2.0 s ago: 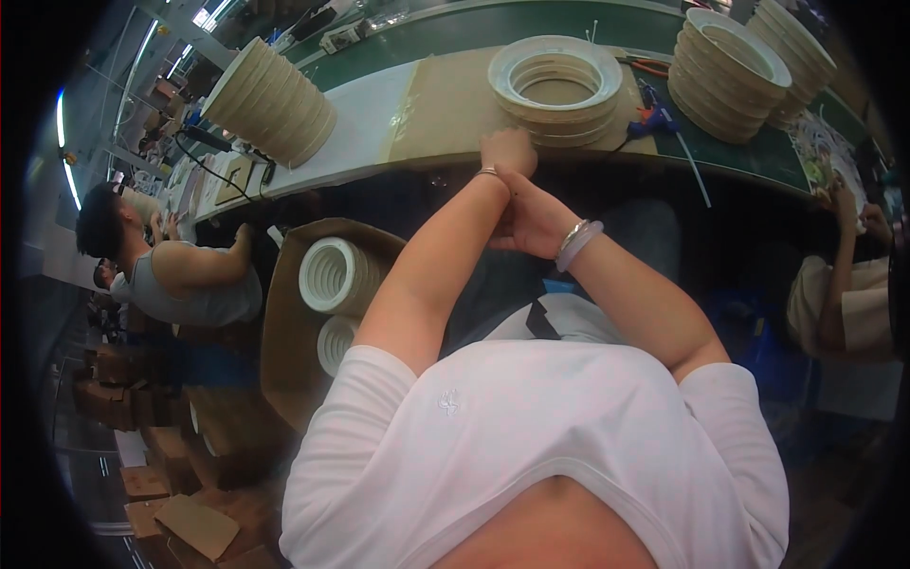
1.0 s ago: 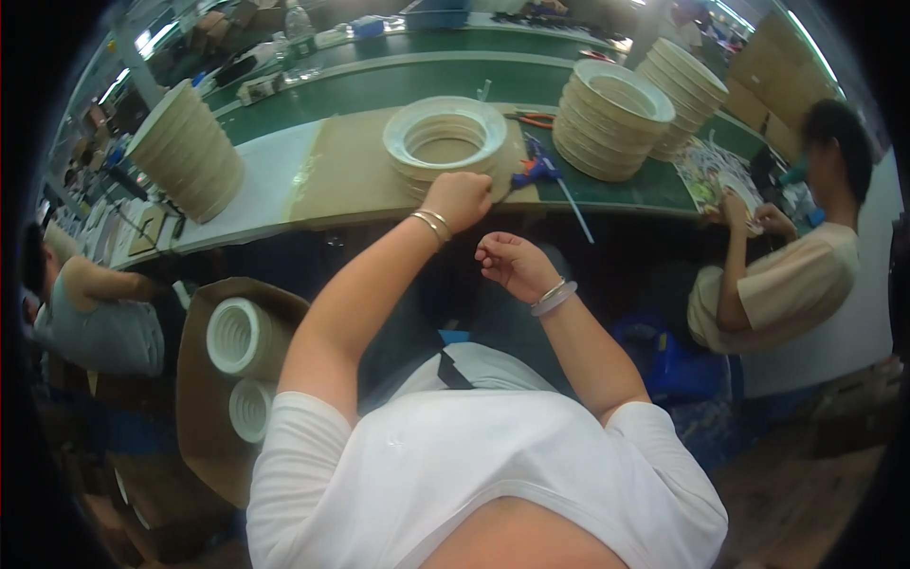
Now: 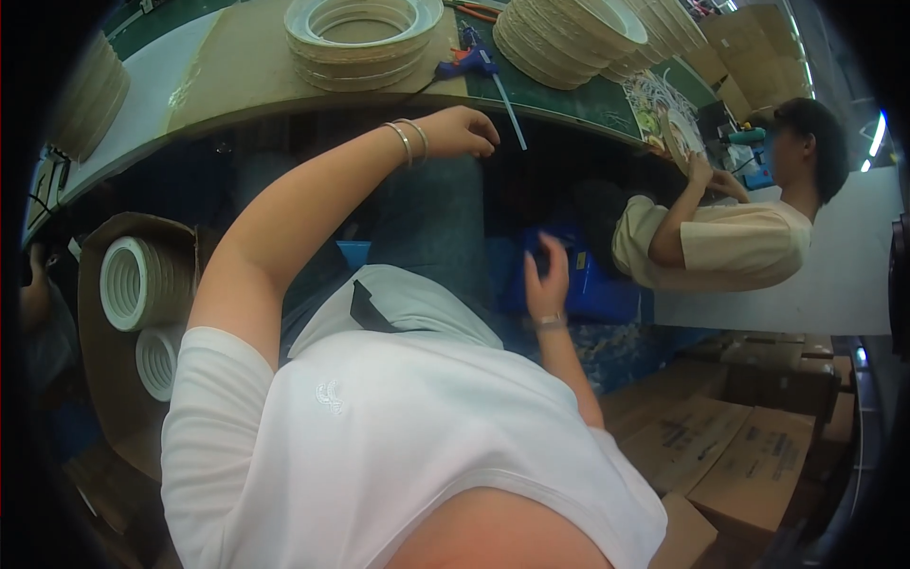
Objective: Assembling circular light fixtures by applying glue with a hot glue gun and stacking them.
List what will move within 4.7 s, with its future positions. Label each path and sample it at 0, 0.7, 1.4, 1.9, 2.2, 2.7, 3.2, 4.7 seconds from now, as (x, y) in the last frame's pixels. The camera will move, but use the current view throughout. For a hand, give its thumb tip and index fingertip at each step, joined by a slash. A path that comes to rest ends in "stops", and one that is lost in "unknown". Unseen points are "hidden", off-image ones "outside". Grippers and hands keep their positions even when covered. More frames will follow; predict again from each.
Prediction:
left hand: (489, 150)/(493, 144) (462, 161)/(481, 165) (444, 161)/(448, 154) (450, 139)/(457, 147) (453, 144)/(459, 150) (463, 179)/(480, 171) (451, 178)/(465, 175) (419, 170)/(420, 166)
right hand: (530, 257)/(544, 237) (411, 154)/(409, 135) (526, 135)/(518, 126) (562, 364)/(566, 362) (551, 357)/(558, 346) (402, 176)/(383, 147) (398, 157)/(394, 148) (508, 238)/(518, 218)

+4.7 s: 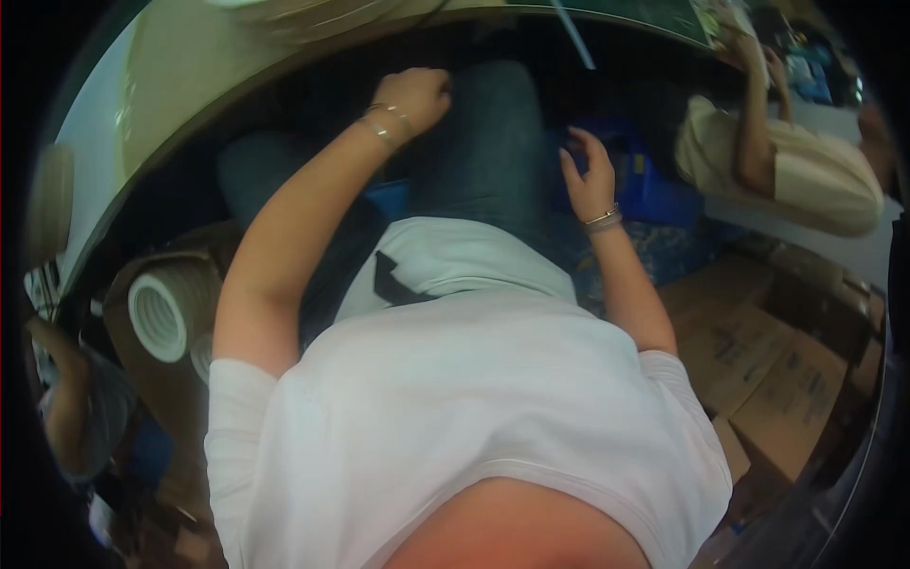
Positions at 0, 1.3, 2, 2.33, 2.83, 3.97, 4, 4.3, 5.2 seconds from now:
left hand: (442, 94)/(441, 88) (468, 121)/(467, 121) (476, 96)/(482, 91) (482, 132)/(488, 115) (475, 122)/(484, 124) (464, 125)/(469, 122) (470, 127)/(474, 125) (488, 141)/(493, 132) (476, 149)/(480, 146)
right hand: (562, 160)/(571, 136) (554, 114)/(558, 115) (450, 146)/(436, 125) (435, 151)/(409, 143) (422, 140)/(423, 132) (567, 197)/(571, 179) (551, 182)/(556, 158) (441, 176)/(428, 154) (528, 129)/(524, 133)

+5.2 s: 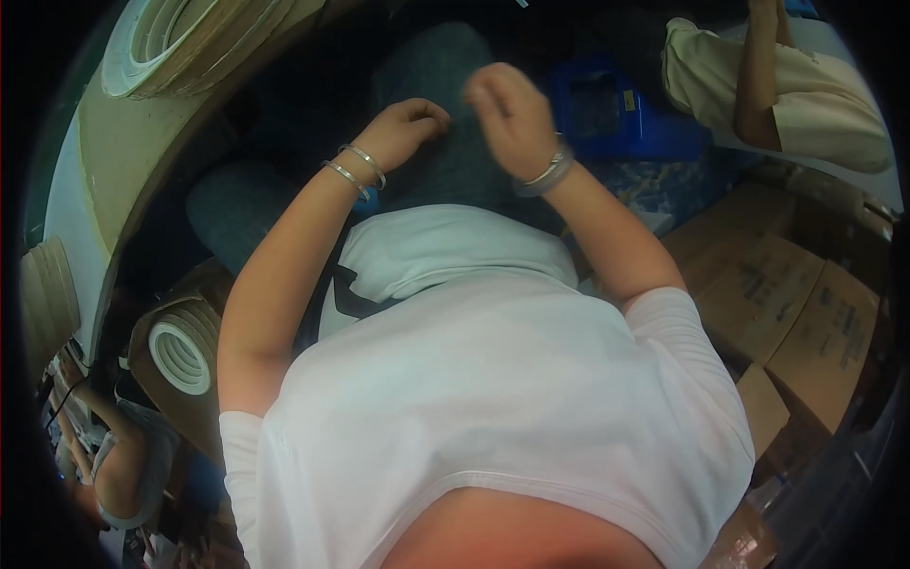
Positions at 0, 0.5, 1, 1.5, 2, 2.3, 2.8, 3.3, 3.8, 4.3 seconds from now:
left hand: (439, 124)/(445, 119) (430, 81)/(438, 87) (430, 95)/(438, 80) (453, 133)/(464, 123) (440, 147)/(452, 134) (421, 140)/(435, 126) (306, 102)/(371, 62) (268, 75)/(381, 41) (250, 76)/(368, 43) (268, 64)/(374, 41)
right hand: (482, 92)/(481, 96) (595, 240)/(600, 241) (498, 135)/(492, 95) (441, 74)/(439, 68) (414, 77)/(412, 81) (512, 46)/(507, 49) (622, 212)/(633, 209) (442, 77)/(434, 51) (526, 54)/(522, 67) (605, 205)/(610, 203)

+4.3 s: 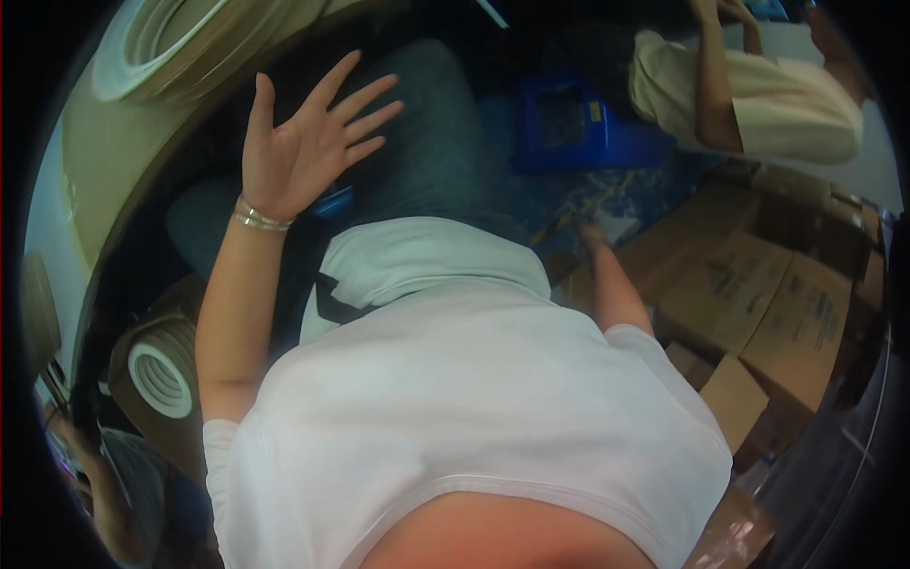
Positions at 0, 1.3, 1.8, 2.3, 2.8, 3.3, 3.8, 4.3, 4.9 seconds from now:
short stack of twine-wrapped white ring light fixtures: (178, 36) (178, 36) (178, 36) (178, 36) (178, 36) outside (201, 21) (188, 23) (182, 22)
left hand: (268, 75)/(369, 59) (464, 64)/(469, 54) (579, 106)/(572, 95) (499, 69)/(495, 64) (142, 201)/(134, 182) (135, 70)/(159, 49) (128, 118)/(141, 94) (90, 140)/(114, 96) unknown
right hand: (575, 217)/(579, 216) (605, 154)/(554, 154) (598, 156)/(562, 152) (541, 153)/(526, 151) outside outside outside outside outside

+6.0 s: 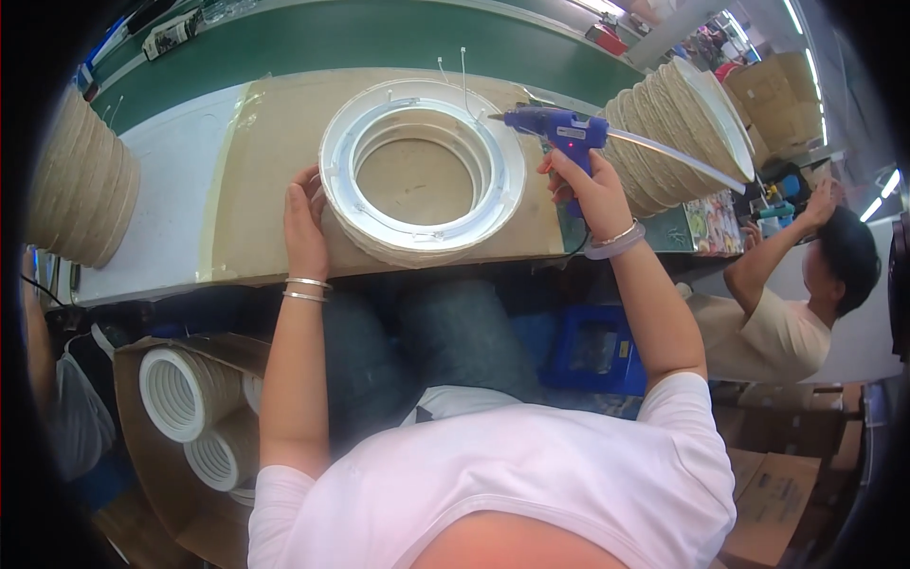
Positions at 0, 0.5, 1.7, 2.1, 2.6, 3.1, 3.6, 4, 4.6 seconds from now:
blue hot glue gun: (560, 132) (543, 123) (546, 123) (478, 83) (469, 83) (468, 87) (472, 86) (454, 90) (399, 108)
right hand: (561, 152)/(550, 154) (557, 136)/(549, 161) (558, 139)/(554, 156) (498, 95)/(492, 117) (484, 97)/(488, 120) (483, 102)/(492, 124) (488, 102)/(492, 122) (478, 102)/(478, 121) (429, 124)/(434, 137)

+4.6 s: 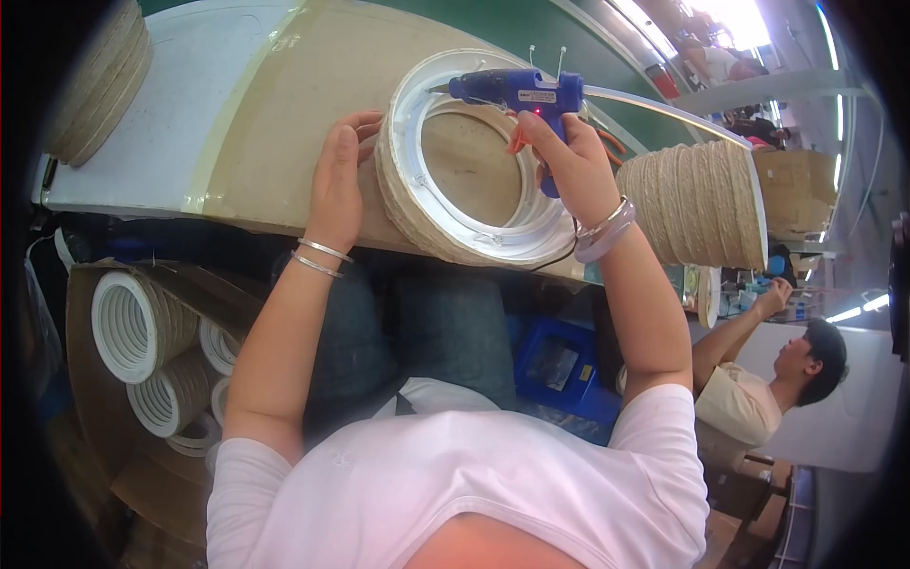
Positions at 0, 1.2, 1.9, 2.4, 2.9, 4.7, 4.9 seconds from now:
blue hot glue gun: (529, 95) (536, 99) (542, 168) (530, 169) (539, 169) (601, 240) (606, 246)
right hand: (527, 118)/(519, 130) (531, 122)/(536, 146) (550, 194)/(534, 192) (539, 198)/(526, 198) (542, 199)/(537, 185) (605, 271)/(608, 230) (607, 280)/(614, 232)

